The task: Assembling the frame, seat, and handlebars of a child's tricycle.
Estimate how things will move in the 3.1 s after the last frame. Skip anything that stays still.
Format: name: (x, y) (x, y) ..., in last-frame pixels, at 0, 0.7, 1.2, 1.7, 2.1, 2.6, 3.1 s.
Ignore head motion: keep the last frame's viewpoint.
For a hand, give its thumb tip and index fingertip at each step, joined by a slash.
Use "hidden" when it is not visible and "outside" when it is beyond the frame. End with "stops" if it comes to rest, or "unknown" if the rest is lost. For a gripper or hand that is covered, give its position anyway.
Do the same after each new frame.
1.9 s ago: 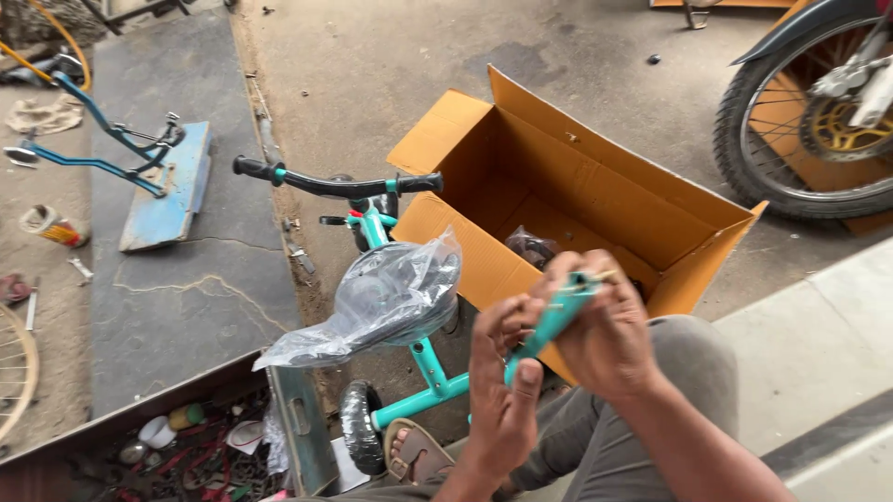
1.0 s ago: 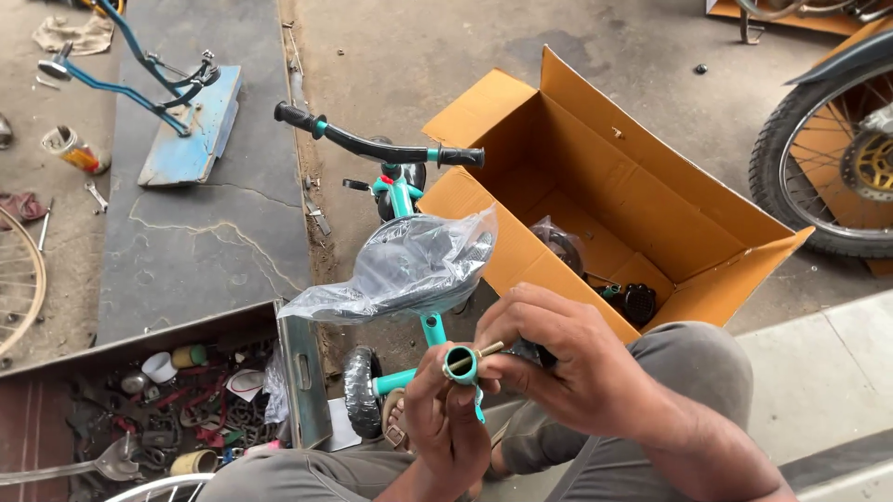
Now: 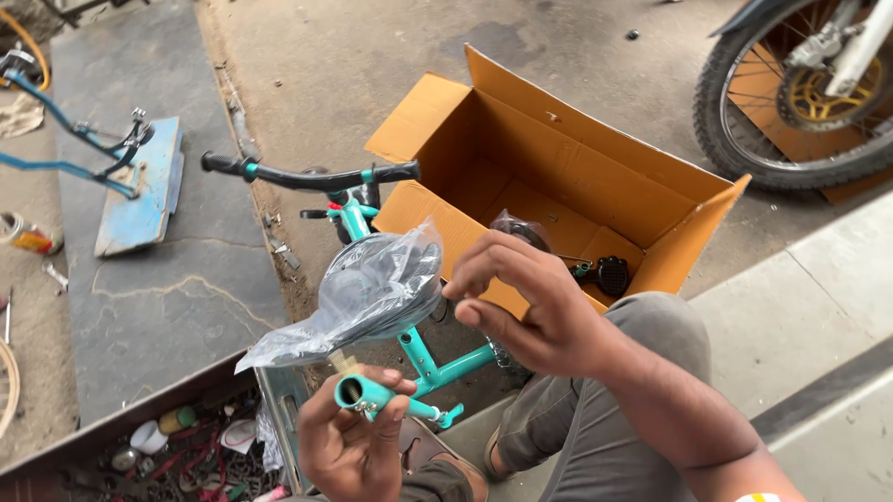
teal metal tube with bracket: (391, 402) (426, 394) (430, 377) (414, 382) (415, 384) (400, 384) (399, 372)
left hand: (398, 399)/(356, 375) (401, 393)/(399, 347) (379, 380)/(386, 348) (355, 361)/(367, 355) (362, 361)/(373, 357) (326, 365)/(345, 369) (335, 350)/(348, 350)
right hand: (456, 316)/(455, 295) (481, 291)/(484, 282) (475, 293)/(480, 284) (465, 299)/(471, 288) (460, 308)/(464, 296) (751, 245)/(744, 253) (649, 465)/(657, 463)

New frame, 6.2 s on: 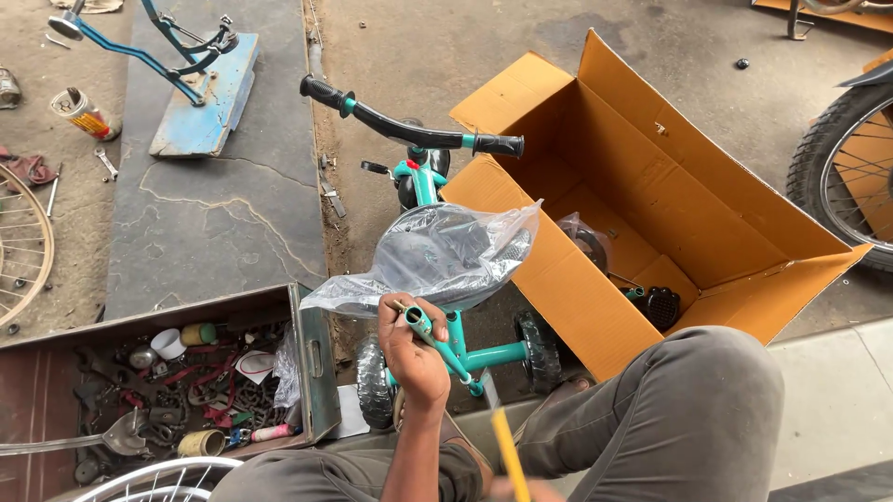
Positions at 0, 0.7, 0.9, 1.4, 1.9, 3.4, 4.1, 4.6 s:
teal metal tube with bracket: (442, 349) (475, 347) (478, 351) (484, 353) (488, 355) (482, 338) stops
yellow screwdriver with green handle: (513, 467) (570, 435) (566, 434) (568, 433) (575, 429) (577, 416) (581, 408) (585, 412)
left hand: (401, 312)/(415, 309) (446, 310)/(487, 310) (450, 313)/(478, 318) (461, 316)/(498, 327) (460, 314)/(498, 331) (459, 308)/(495, 318) stops
right hand: (524, 500)/(513, 469) (590, 469)/(576, 427) (589, 468)/(573, 428) (592, 466)/(573, 424) (596, 452)/(575, 419) (610, 455)/(585, 415) (623, 433)/(586, 407) (628, 434)/(589, 410)

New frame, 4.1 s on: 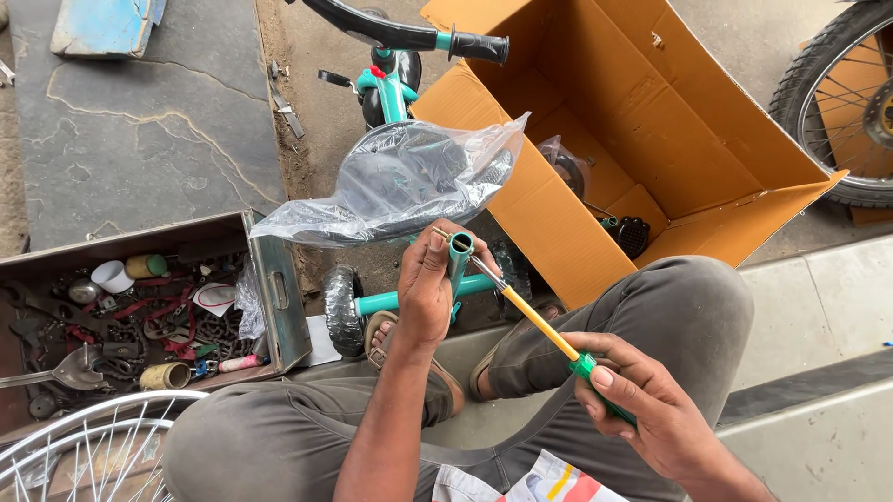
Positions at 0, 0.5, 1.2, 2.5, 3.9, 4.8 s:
teal metal tube with bracket: (456, 266) (458, 268) (464, 268) (499, 291) (530, 293) (540, 298)
yellow screwdriver with green handle: (561, 343) (565, 347) (570, 347) (606, 338) (632, 346) (646, 346)
left hand: (437, 239)/(477, 248) (438, 237)/(479, 253) (444, 246)/(485, 266) (483, 263)/(484, 264) (520, 282)/(517, 281) (526, 288)/(530, 282)
right hand: (601, 365)/(564, 342) (606, 367)/(566, 344) (596, 383)/(581, 336) (618, 364)/(622, 315) (613, 348)/(613, 323) (611, 345)/(608, 317)

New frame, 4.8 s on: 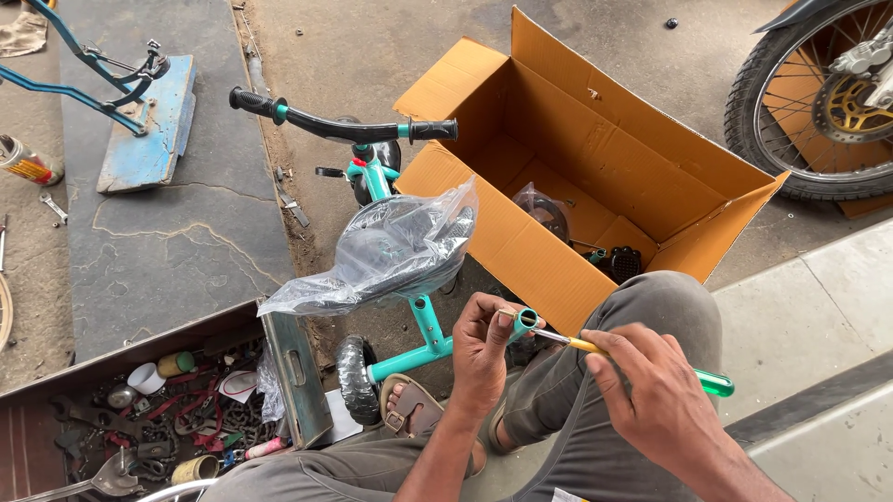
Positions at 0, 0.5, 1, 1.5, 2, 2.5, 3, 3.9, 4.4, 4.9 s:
teal metal tube with bracket: (520, 326) (523, 329) (522, 326) (531, 330) (530, 329) (537, 332) (538, 333) (540, 336) (540, 342) (534, 351)
yellow screwdriver with green handle: (625, 357) (635, 365) (627, 359) (648, 364) (646, 355) (649, 362) (667, 345) (656, 364) (654, 358) (635, 366)
left hand: (505, 318)/(512, 314) (507, 320)/(511, 318) (505, 319)/(509, 317) (516, 323)/(518, 321) (514, 322)/(517, 320) (518, 324)/(522, 322) (520, 325)/(521, 323) (522, 328)/(523, 326) (519, 334)/(528, 341) (516, 331)/(530, 349)
right hand: (593, 361)/(587, 335) (592, 363)/(601, 345) (594, 359)/(590, 339) (598, 361)/(603, 337) (592, 357)/(592, 335) (584, 367)/(584, 333) (593, 353)/(592, 332) (601, 369)/(577, 330) (596, 361)/(574, 343) (588, 361)/(568, 338)

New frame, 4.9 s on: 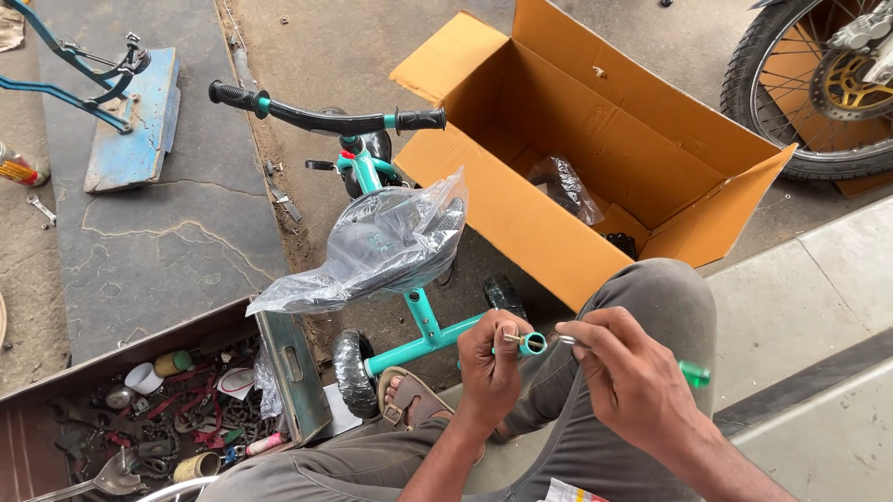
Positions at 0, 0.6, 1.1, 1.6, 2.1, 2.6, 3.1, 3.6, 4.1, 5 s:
teal metal tube with bracket: (529, 344) (471, 340) (469, 348) (469, 348) (471, 351) stops
yellow screwdriver with green handle: (631, 357) (529, 354) (528, 354) (531, 359) (529, 353) (533, 357) (531, 354) (529, 364) stops
left hand: (510, 325)/(525, 343) (442, 332)/(466, 346) (442, 341)/(468, 354) stops
right hand: (583, 353)/(563, 330) (481, 350)/(483, 336) (480, 355)/(488, 346) (481, 360)/(488, 352) (483, 362)/(492, 353) (486, 365)/(496, 359) (483, 363)/(489, 350) (481, 371)/(490, 362) stops

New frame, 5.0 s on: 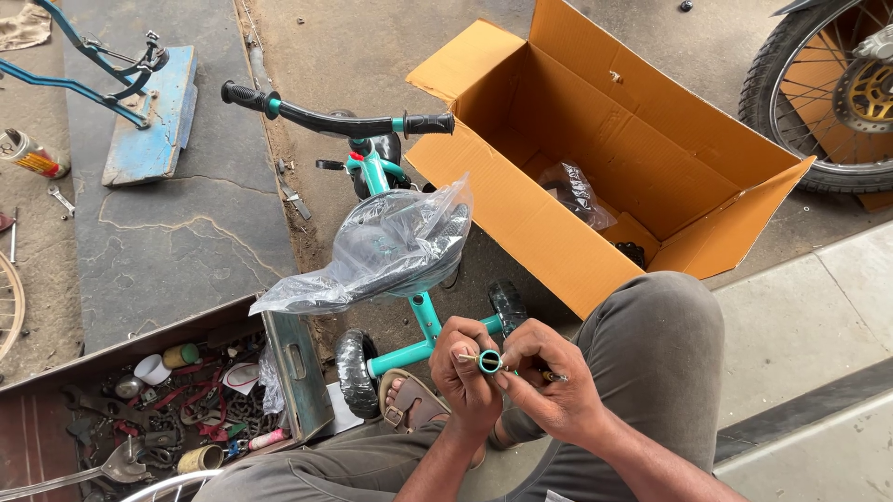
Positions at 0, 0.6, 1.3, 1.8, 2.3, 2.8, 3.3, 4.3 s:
teal metal tube with bracket: (490, 361) (487, 359) (483, 355) (475, 359) (503, 372) (500, 377) (507, 383) (512, 379)
yellow screwdriver with green handle: (548, 376) (549, 374) (554, 375) (556, 366) (557, 363) (571, 366) (568, 376) (566, 367)
left hand: (459, 351)/(480, 363) (457, 351)/(479, 362) (452, 347)/(475, 357) (450, 308)/(466, 334) (477, 315)/(494, 342) (476, 321)/(495, 344) (488, 326)/(508, 356) (495, 327)/(507, 359)
right hand: (499, 376)/(507, 369) (500, 373)/(507, 366) (500, 371)/(511, 365) (521, 355)/(528, 350) (504, 351)/(514, 339) (517, 345)/(520, 331) (516, 346)/(521, 331) (513, 348)/(534, 357)

